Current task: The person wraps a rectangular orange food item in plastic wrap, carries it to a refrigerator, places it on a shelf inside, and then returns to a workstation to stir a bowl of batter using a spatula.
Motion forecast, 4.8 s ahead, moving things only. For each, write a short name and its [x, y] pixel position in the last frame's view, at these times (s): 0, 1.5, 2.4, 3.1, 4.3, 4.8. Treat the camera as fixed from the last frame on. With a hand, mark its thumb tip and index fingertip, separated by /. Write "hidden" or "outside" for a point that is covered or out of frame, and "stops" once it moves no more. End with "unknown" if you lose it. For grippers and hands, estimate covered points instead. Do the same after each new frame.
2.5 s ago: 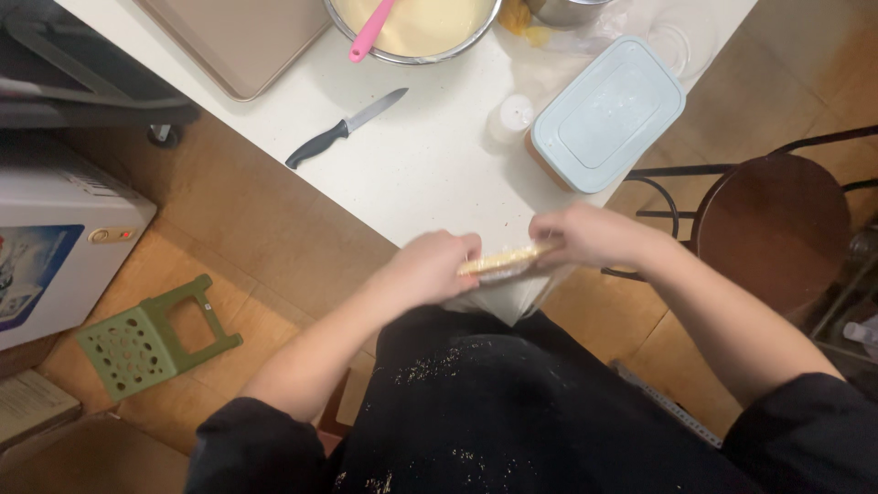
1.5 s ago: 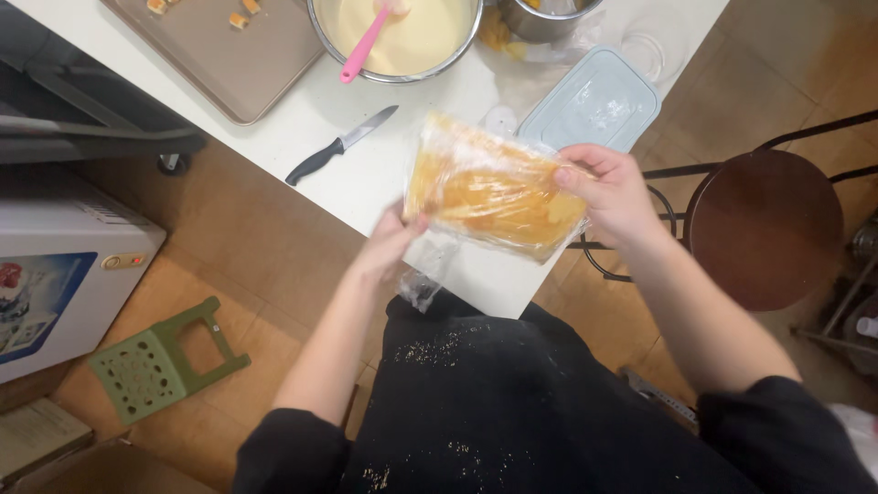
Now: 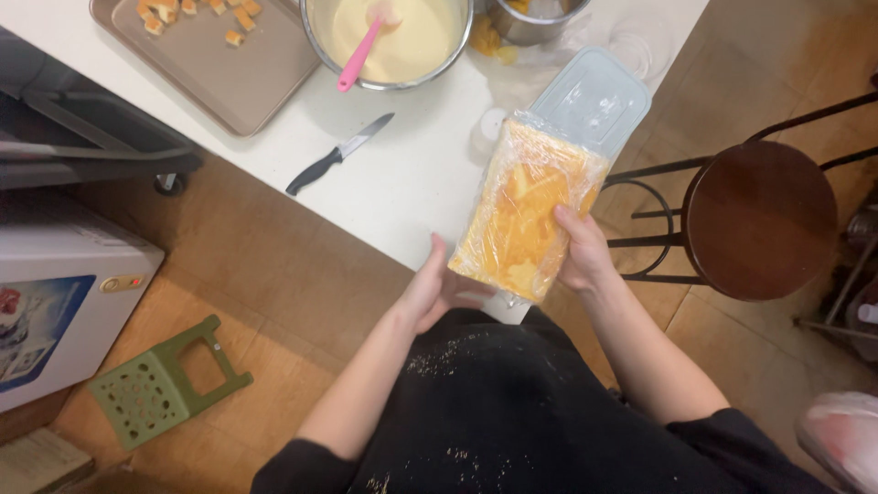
plastic-wrapped orange cake slab: [530, 210] [485, 241] [485, 182] [454, 221] [449, 235] [449, 235]
left hand: [437, 241]/[483, 259] [470, 218]/[509, 200] [489, 235]/[489, 212] [464, 247]/[468, 237] [407, 263]/[414, 264] [384, 270]/[392, 284]
right hand: [557, 207]/[539, 189] [524, 230]/[502, 222] [530, 202]/[512, 188] [477, 243]/[468, 238] [507, 251]/[515, 241] [516, 277]/[518, 283]

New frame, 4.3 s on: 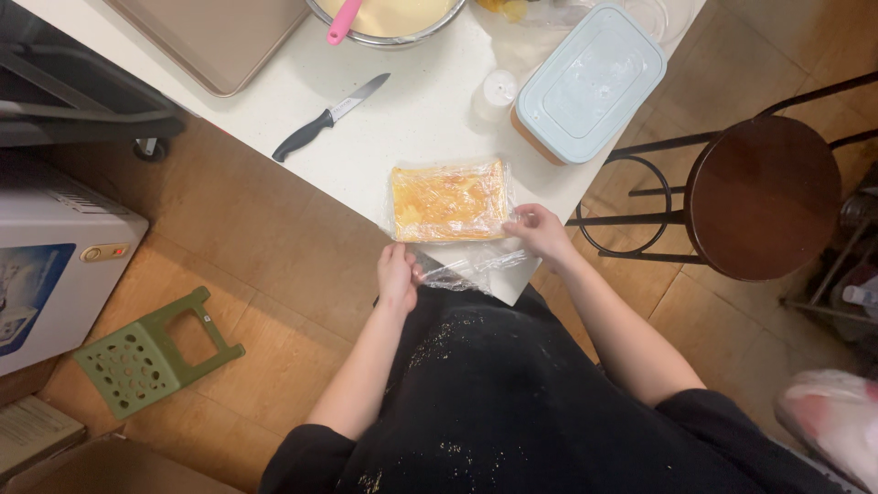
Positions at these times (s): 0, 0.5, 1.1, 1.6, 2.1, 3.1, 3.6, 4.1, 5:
plastic-wrapped orange cake slab: [447, 202] [447, 202] [447, 202] [447, 202] [447, 202] [450, 202] [448, 202] [450, 217] [487, 228]
left hand: [400, 234]/[408, 235] [377, 241]/[385, 255] [428, 273]/[431, 279] [423, 288]/[424, 292] [387, 261]/[402, 281] [369, 179]/[409, 189] [445, 220]/[437, 190] [437, 234]/[426, 220] [402, 184]/[432, 196]
right hand: [505, 223]/[512, 213] [512, 250]/[514, 256] [483, 267]/[486, 265] [490, 272]/[490, 259] [512, 283]/[514, 253] [493, 195]/[512, 147] [469, 212]/[475, 180] [469, 232]/[478, 206] [590, 184]/[545, 195]

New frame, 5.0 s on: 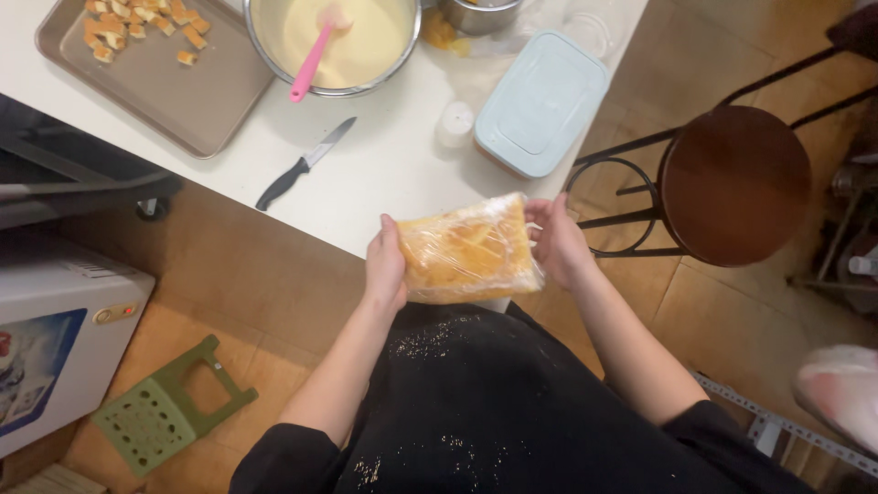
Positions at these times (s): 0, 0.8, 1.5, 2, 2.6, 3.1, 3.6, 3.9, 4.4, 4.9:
plastic-wrapped orange cake slab: [466, 251] [465, 317] [328, 446] outside outside outside outside outside outside outside
left hand: [384, 218]/[415, 225] [376, 311]/[406, 300] outside outside outside outside outside outside outside outside
right hand: [563, 196]/[522, 211] [519, 245]/[479, 265] [328, 343]/[332, 351] [209, 480]/outside outside outside outside outside outside outside

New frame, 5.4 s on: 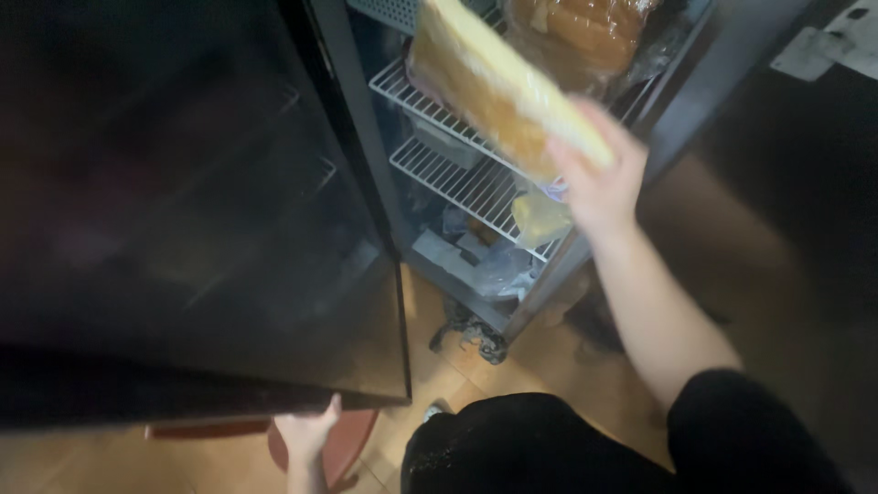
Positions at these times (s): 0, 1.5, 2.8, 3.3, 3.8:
plastic-wrapped orange cake slab: [501, 89] [381, 154] [469, 112] outside outside
dark steel refrigerator door: [185, 220] [192, 150] stops
left hand: [340, 395]/[303, 373] [370, 177]/[355, 154] [438, 120]/[430, 92] [543, 59]/[535, 25] [371, 411]/[353, 411]
right hand: [552, 144]/[573, 104] outside [490, 288]/[492, 269] [520, 326]/[523, 322] [497, 359]/[497, 363]

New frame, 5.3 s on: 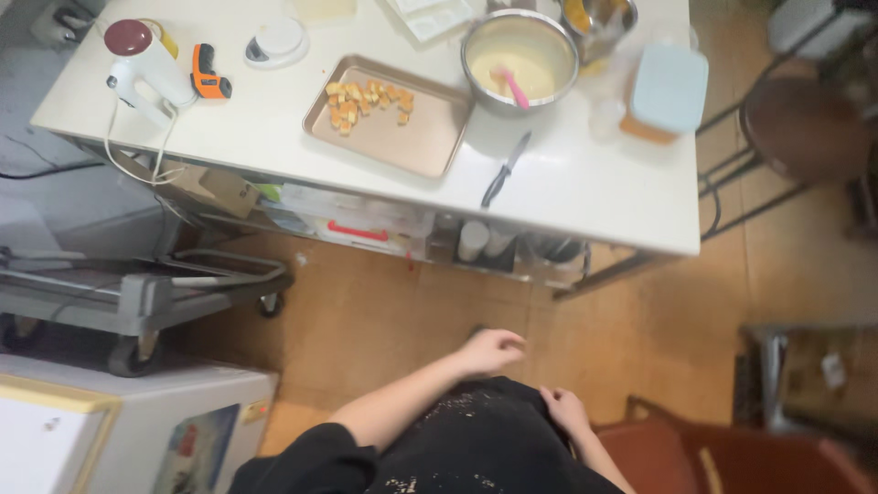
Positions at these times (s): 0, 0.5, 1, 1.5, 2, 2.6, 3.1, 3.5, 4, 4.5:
baking tray with cake cubes: [388, 115] [388, 115] [396, 130] [351, 120] [327, 100] [326, 96] [349, 96] [339, 23] outside outside
white kitchen scale: [277, 43] [277, 43] [277, 43] [265, 37] [247, 10] stops
clear plastic container with pale yellow liquid: [324, 7] [324, 7] [324, 7] [324, 7] [323, 0] [340, 8] outside [296, 23] [349, 96] [364, 119]
left hand: [524, 355]/[526, 341] [387, 216]/[384, 210] [299, 130]/[297, 126] [299, 61]/[288, 27] [299, 11]/outside [306, 15]/[310, 8] [266, 15]/[270, 5] [260, 51]/[260, 41] [320, 121]/[325, 115] [335, 134]/[338, 127]
right hand: [533, 374]/[539, 388] [479, 191]/[480, 199] [450, 190]/[460, 190] [410, 182]/[414, 185] [381, 163]/[381, 170] [375, 161]/[375, 164] [375, 154]/[375, 158] [354, 98]/[357, 108] [361, 137]/[371, 120] [351, 173]/[367, 156]

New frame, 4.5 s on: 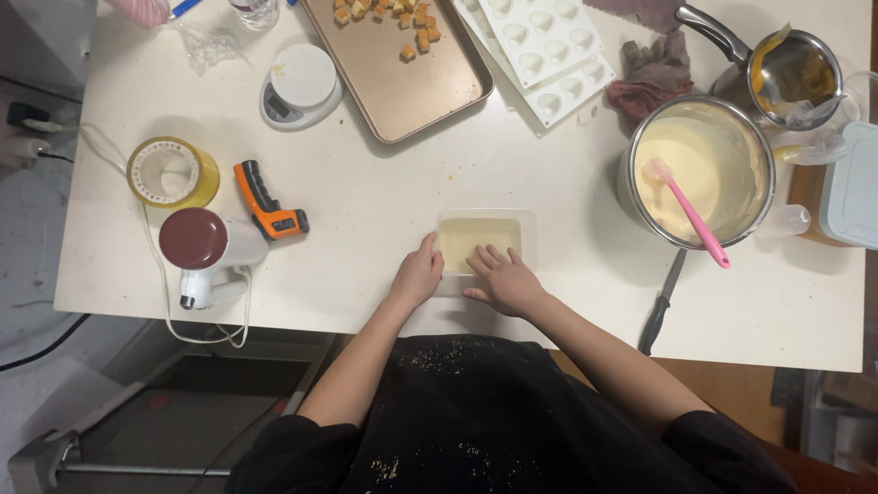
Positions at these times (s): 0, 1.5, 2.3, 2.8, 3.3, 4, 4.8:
clear plastic container with pale yellow liquid: [486, 243] [336, 155] [336, 155] [336, 155] [336, 155] hidden hidden
black-handled knife: [663, 302] [663, 302] [705, 264] stops
steel bowl of batter with pink spatula: [698, 172] [698, 172] [607, 224] [494, 249] [511, 242] [511, 242] hidden
left hand: [441, 250]/[436, 229] [572, 235]/[569, 233] [502, 241]/[528, 234] [390, 231]/[406, 223] [413, 258]/[403, 243] [712, 369]/[709, 358] outside
right hand: [464, 294]/[470, 256] [632, 344]/[643, 339] [693, 291]/[705, 268] [641, 269]/[656, 246] [634, 354]/[636, 351] [728, 456]/[714, 454] [788, 454]/[775, 447]

